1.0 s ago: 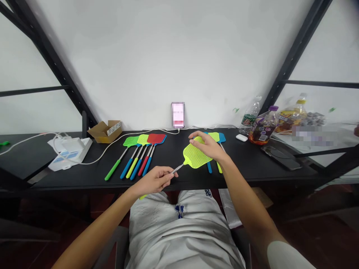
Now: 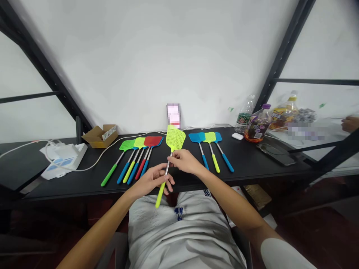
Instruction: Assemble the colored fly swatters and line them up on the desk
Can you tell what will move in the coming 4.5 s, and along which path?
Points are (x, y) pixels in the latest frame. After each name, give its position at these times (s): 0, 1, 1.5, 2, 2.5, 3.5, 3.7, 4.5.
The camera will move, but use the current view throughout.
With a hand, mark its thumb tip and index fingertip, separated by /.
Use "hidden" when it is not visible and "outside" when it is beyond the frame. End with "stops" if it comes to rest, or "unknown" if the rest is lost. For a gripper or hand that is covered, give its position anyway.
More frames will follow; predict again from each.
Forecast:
yellow-green fly swatter: (171, 154) (208, 145) (206, 147) (205, 148) (206, 149) (210, 163) stops
red fly swatter head: (152, 141) (152, 141) (152, 141) (152, 141) (152, 141) (152, 141) (152, 141) (186, 137)
red swatter handle grip: (140, 170) (140, 170) (140, 170) (140, 170) (140, 170) (140, 170) (142, 162) (159, 171)
metal swatter rod: (146, 154) (146, 154) (146, 154) (146, 154) (146, 154) (146, 154) (146, 154) (171, 155)
left hand: (172, 176)/(174, 169) (172, 178)/(174, 179) (172, 178)/(174, 179) (171, 178)/(174, 179) (171, 178)/(174, 179) (146, 164)/(140, 168) (146, 164)/(141, 168) (162, 169)/(157, 173)
right hand: (168, 157)/(172, 163) (207, 141)/(210, 147) (208, 147)/(207, 146) (206, 147)/(207, 145) (210, 150)/(208, 148) (205, 142)/(206, 144) (205, 142)/(206, 144) (202, 131)/(199, 136)

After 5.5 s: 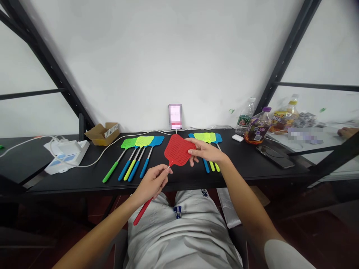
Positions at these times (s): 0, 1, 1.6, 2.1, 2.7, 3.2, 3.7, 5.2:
red fly swatter head: (178, 150) (186, 156) (184, 157) (176, 150) (185, 157) (184, 154) (181, 152) (188, 138)
left hand: (170, 169)/(171, 174) (173, 172)/(166, 181) (174, 172)/(167, 182) (168, 166)/(165, 177) (175, 173)/(168, 183) (172, 169)/(166, 180) (172, 168)/(166, 180) (172, 164)/(160, 182)
right hand: (188, 152)/(180, 141) (189, 141)/(188, 152) (193, 151)/(190, 150) (187, 151)/(187, 144) (190, 151)/(187, 148) (191, 149)/(191, 149) (191, 150)/(189, 146) (196, 138)/(195, 136)

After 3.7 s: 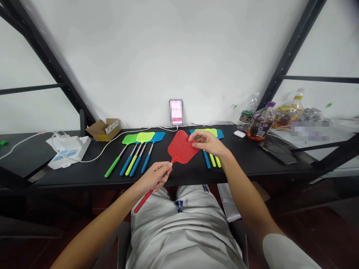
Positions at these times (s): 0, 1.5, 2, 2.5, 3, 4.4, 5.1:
red fly swatter head: (182, 147) (189, 133) (186, 151) (187, 153) stops
red swatter handle grip: (142, 202) (143, 203) (144, 202) (145, 202) (145, 201) (174, 163) (177, 162)
metal swatter rod: hidden (167, 167) (168, 167) (170, 167) (171, 168) (188, 139) (191, 137)
left hand: (173, 163)/(167, 175) (173, 159)/(161, 177) (173, 160)/(161, 177) (174, 160)/(163, 177) (175, 162)/(165, 178) (179, 169)/(170, 179) (180, 171)/(176, 176)
right hand: (192, 145)/(190, 141) (197, 134)/(197, 131) (192, 150)/(191, 143) (193, 151)/(192, 144) (175, 170)/(170, 168) (185, 141)/(184, 144) (189, 136)/(188, 142)

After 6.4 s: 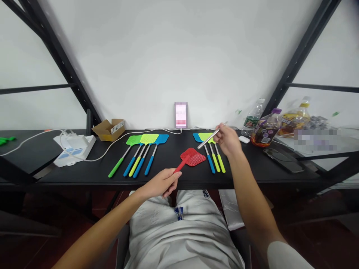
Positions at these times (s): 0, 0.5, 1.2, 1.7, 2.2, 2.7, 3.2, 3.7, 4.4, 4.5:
red fly swatter head: (194, 157) (194, 157) (194, 157) (194, 157) (194, 157) (194, 157) (190, 158) (191, 156) (199, 144) (202, 143)
red swatter handle grip: (181, 166) (180, 165) (181, 165) (181, 166) (180, 167) (177, 171) (163, 182) stops
metal swatter rod: (211, 136) (201, 138) (202, 141) (202, 140) (194, 146) (190, 151) (179, 154) (177, 153) (180, 156) (181, 156)
left hand: (183, 172)/(174, 184) (183, 172)/(175, 183) (183, 172)/(175, 184) (184, 172)/(175, 184) (185, 174)/(175, 183) (184, 174)/(175, 182) (178, 166)/(176, 169) (177, 165)/(171, 171) (177, 165)/(173, 174) (178, 166)/(174, 175)
right hand: (219, 121)/(217, 130) (209, 126)/(207, 133) (206, 129)/(206, 135) (205, 130)/(203, 136) (191, 143)/(190, 151) (186, 156)/(185, 162) (187, 148)/(191, 148) (186, 162)/(193, 148) (205, 130)/(205, 135) (207, 128)/(210, 137)

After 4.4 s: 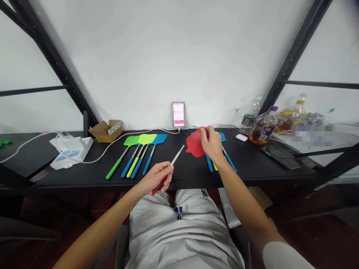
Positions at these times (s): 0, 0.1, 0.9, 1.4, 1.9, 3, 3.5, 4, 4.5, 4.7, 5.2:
red fly swatter head: (196, 143) (199, 143) (200, 142) (199, 145) (196, 147) (185, 131) (236, 107) (219, 131) (213, 135) stops
red swatter handle grip: (159, 185) (159, 184) (159, 187) (159, 187) (157, 190) (167, 190) (230, 144) (230, 159) (227, 159) (226, 159) (227, 165)
metal swatter rod: (177, 155) (178, 155) (182, 159) (183, 163) (182, 165) (176, 158) (229, 129) (222, 144) (218, 147) stops
left hand: (174, 165)/(170, 174) (175, 166)/(171, 175) (178, 170)/(175, 178) (179, 171)/(177, 180) (179, 171)/(177, 181) (180, 173)/(177, 176) (180, 174)/(177, 178) (180, 174)/(177, 179) (180, 174)/(177, 179) (181, 175)/(177, 179) (151, 161)/(145, 161)
right hand: (202, 129)/(202, 134) (204, 127)/(207, 136) (207, 125)/(210, 137) (202, 127)/(207, 138) (198, 130)/(201, 139) (172, 157)/(178, 164) (225, 123)/(226, 132) (221, 144)/(224, 148) (221, 147)/(222, 146) stops

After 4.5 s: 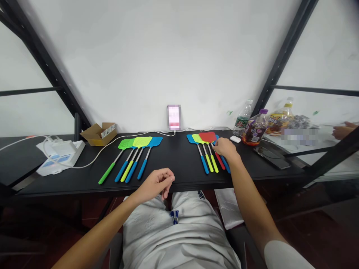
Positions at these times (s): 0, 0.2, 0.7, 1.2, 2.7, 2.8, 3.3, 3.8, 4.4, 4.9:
blue fly swatter head: (156, 141) (156, 141) (156, 141) (156, 143) (179, 152) (179, 152) (181, 159) (180, 158) (183, 158) (185, 155)
blue swatter handle with metal rod: (145, 162) (145, 162) (145, 162) (145, 163) (145, 205) (146, 203) (163, 172) (148, 183) stops
left hand: (176, 177)/(173, 182) (177, 178)/(173, 182) (147, 164)/(141, 165) (144, 167)/(141, 170) (170, 176)/(167, 179) (170, 175)/(168, 180) (166, 172)/(168, 178) (165, 173)/(166, 180) (167, 172)/(161, 184) (167, 171)/(159, 184)
right hand: (217, 149)/(217, 148) (217, 150)/(217, 149) (217, 151)/(217, 147) (216, 143)/(218, 144) (183, 144)/(185, 148) (185, 146)/(183, 148) (192, 153)/(190, 154) (190, 149)/(189, 153) (193, 155)/(194, 151) (191, 150)/(190, 144)

